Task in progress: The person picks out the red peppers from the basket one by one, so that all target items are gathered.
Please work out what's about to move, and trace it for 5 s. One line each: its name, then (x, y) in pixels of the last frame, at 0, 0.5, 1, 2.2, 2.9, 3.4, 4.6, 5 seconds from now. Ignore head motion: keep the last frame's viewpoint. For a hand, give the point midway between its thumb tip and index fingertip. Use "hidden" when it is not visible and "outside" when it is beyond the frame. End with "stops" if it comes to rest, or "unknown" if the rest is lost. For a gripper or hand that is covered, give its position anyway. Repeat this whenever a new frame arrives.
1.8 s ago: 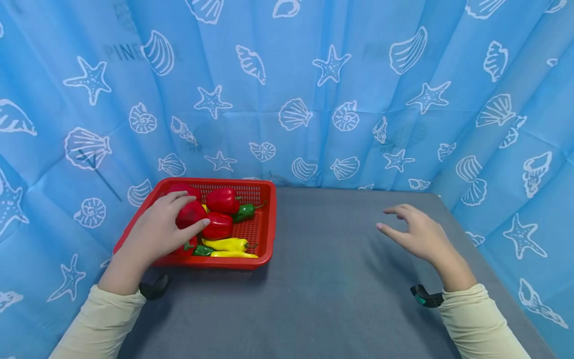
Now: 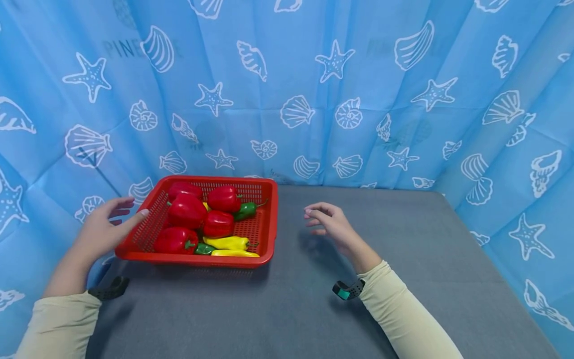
red plastic basket: (205, 221) (205, 221) (205, 221) (205, 221) (207, 222) (210, 223) (247, 230) (259, 231)
left hand: (145, 207) (151, 206) (160, 208) (159, 211) (160, 213) (161, 214) (198, 221) unknown
right hand: (312, 210) (291, 207) (272, 208) (266, 211) (269, 212) (273, 212) unknown

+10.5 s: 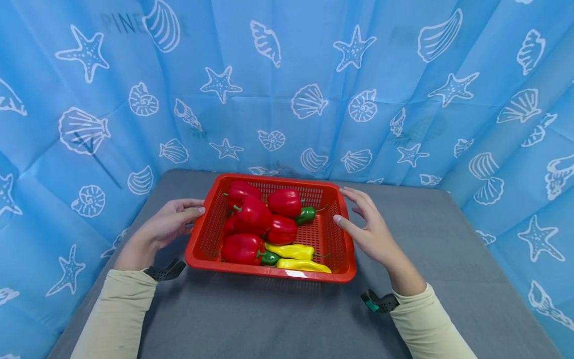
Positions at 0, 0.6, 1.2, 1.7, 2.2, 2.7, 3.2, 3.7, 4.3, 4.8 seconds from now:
red bell pepper: (254, 216) (254, 216) (254, 216) (254, 216) (254, 216) (254, 216) (254, 215) (254, 211) (282, 184) (311, 183)
right hand: (343, 205) (329, 190) (300, 175) (271, 185) (260, 199) (255, 204) (255, 207) (258, 202) (292, 175) (323, 174)

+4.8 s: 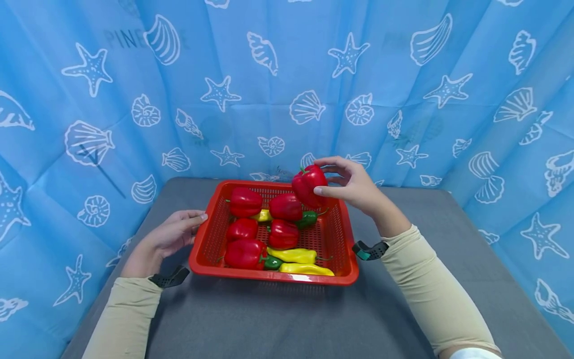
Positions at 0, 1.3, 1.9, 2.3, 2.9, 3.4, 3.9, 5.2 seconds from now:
red bell pepper: (310, 186) (368, 190) (373, 200) (373, 205) (371, 209) stops
right hand: (322, 177) (383, 181) (387, 191) (385, 199) (383, 204) (383, 206) (383, 205) (383, 201)

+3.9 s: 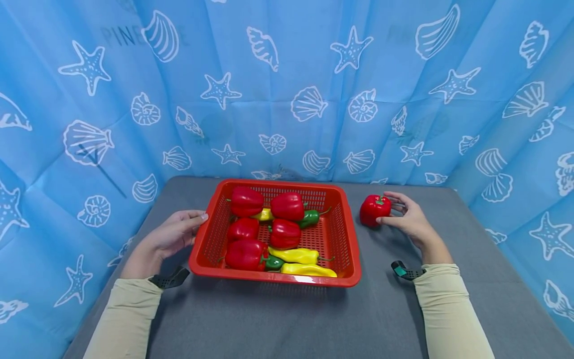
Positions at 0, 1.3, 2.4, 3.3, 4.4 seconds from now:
right hand: (387, 204) (387, 200) (358, 166) (306, 174) (292, 191)

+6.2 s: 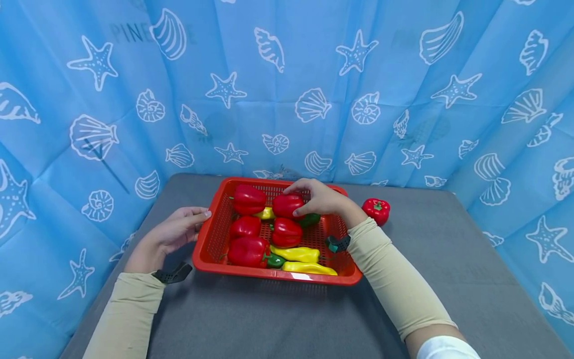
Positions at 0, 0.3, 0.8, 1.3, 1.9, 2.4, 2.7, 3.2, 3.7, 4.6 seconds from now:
red bell pepper: (289, 205) (289, 205) (290, 199) (300, 186) (332, 178) (360, 181) (371, 187) (388, 191) (407, 191) (416, 205)
right hand: (295, 204) (295, 203) (296, 194) (309, 181) (344, 174) (374, 177) (385, 183) (403, 186) (423, 187) (429, 199)

